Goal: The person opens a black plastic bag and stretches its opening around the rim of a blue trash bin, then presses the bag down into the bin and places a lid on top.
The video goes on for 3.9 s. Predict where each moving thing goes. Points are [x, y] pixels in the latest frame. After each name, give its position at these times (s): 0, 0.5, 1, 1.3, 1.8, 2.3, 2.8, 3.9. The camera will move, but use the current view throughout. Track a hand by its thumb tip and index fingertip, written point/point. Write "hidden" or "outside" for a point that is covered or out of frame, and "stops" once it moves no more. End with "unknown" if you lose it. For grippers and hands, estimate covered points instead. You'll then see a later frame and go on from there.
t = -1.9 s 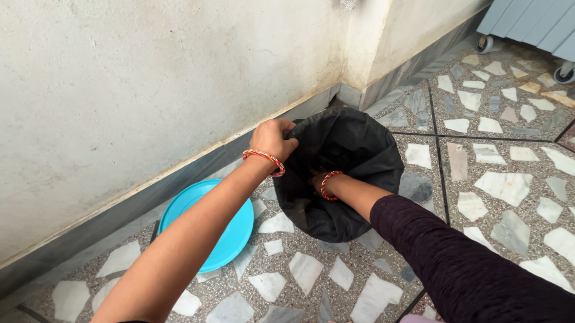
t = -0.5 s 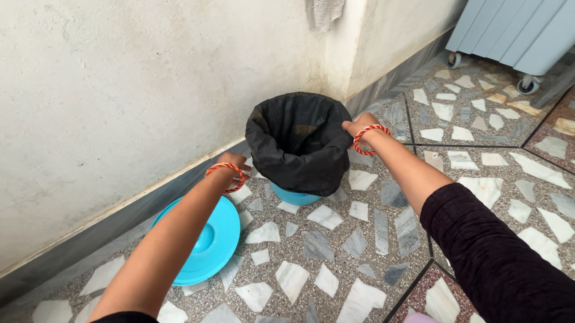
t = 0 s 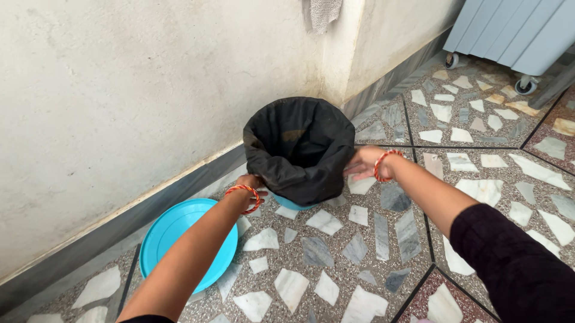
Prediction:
round blue lid with knob: [189, 246] [189, 246] [189, 246] [189, 246] [189, 246] [189, 246] [189, 246] [202, 226]
left hand: [259, 177]/[264, 180] [257, 195]/[245, 191] [262, 196]/[255, 199] [241, 167]/[235, 162] [202, 158]/[201, 165] [144, 190]/[137, 193] [125, 278]/[119, 255] [167, 234]/[166, 220]
right hand: [349, 163]/[343, 159] [336, 198]/[343, 181] [333, 193]/[342, 186] [360, 157]/[362, 138] [361, 117]/[358, 115] [219, 140]/[215, 119] [244, 250]/[214, 243] [209, 188]/[204, 177]

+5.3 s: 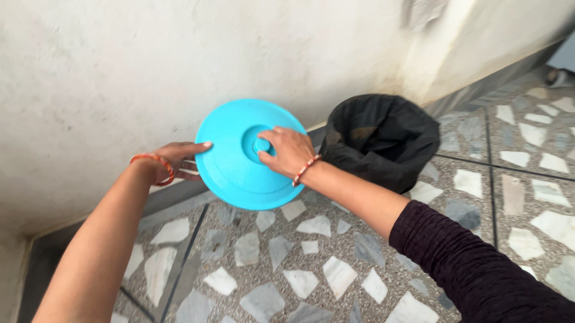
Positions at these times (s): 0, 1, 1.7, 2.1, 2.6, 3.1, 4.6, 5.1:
black plastic bag: [381, 144] [381, 144] [381, 144] [381, 144] [381, 144] [381, 144] [363, 176] [371, 178]
round blue lid with knob: [254, 153] [375, 128] [374, 129] [376, 129] [379, 131] [379, 133] [368, 123] [368, 122]
left hand: [210, 145]/[209, 153] [330, 124]/[322, 126] [326, 133]/[319, 135] [338, 133]/[312, 119] [359, 168]/[330, 134] [357, 171]/[331, 132] [332, 142]/[328, 146] [347, 147]/[338, 158]
right hand: [261, 152]/[263, 137] [386, 122]/[388, 107] [378, 121]/[381, 109] [423, 110]/[431, 93] [425, 158]/[425, 122] [426, 161]/[430, 126] [404, 151]/[409, 151] [415, 140]/[418, 146]

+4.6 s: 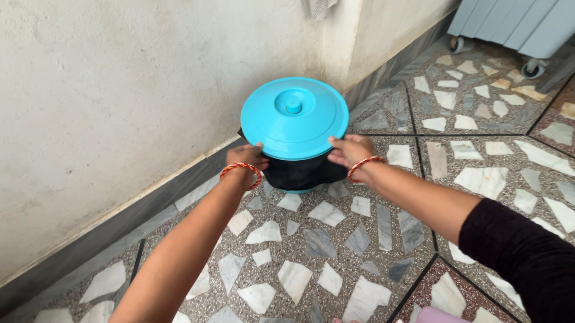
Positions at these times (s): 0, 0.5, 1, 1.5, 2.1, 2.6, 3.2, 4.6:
round blue lid with knob: [294, 117] [293, 116] [292, 117] [291, 116] [292, 115] [289, 114] [280, 111] [277, 117]
left hand: [261, 143]/[259, 148] [274, 146]/[270, 158] [281, 148]/[273, 158] [244, 129]/[222, 130] [303, 152]/[286, 117] [286, 153]/[274, 114] [289, 145]/[266, 110] [285, 156]/[255, 113]
right hand: [331, 138]/[337, 137] [339, 126]/[344, 130] [333, 130]/[336, 133] [316, 163]/[320, 165] [335, 126]/[336, 128] [325, 134]/[332, 133] [327, 113]/[332, 115] [325, 116]/[324, 121]

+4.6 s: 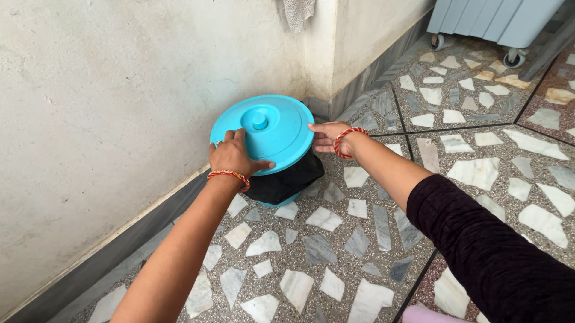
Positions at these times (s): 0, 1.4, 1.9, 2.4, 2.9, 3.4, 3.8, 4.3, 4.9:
black plastic bag: [280, 183] [270, 180] [307, 153] [310, 178] [263, 185] [241, 198] [243, 198] [247, 195] [237, 202]
blue trash bin: [279, 201] [278, 195] [310, 176] [314, 197] [275, 202] [254, 212] [251, 215] [254, 214] [244, 223]
round blue lid with knob: [262, 132] [261, 130] [306, 100] [305, 126] [249, 133] [223, 146] [227, 148] [233, 145] [224, 150]
left hand: [272, 169]/[240, 130] [227, 157]/[223, 158] [267, 122]/[264, 123] [267, 153]/[262, 150] [208, 160]/[207, 157] [184, 179]/[182, 177] [192, 185]/[187, 184] [205, 182]/[176, 176] [157, 171]/[131, 131]
right hand: [310, 126]/[310, 130] [303, 134]/[304, 131] [354, 105]/[352, 109] [351, 133]/[348, 134] [294, 136]/[292, 134] [272, 146]/[269, 145] [277, 145]/[274, 143] [282, 138]/[285, 135] [258, 114]/[254, 68]

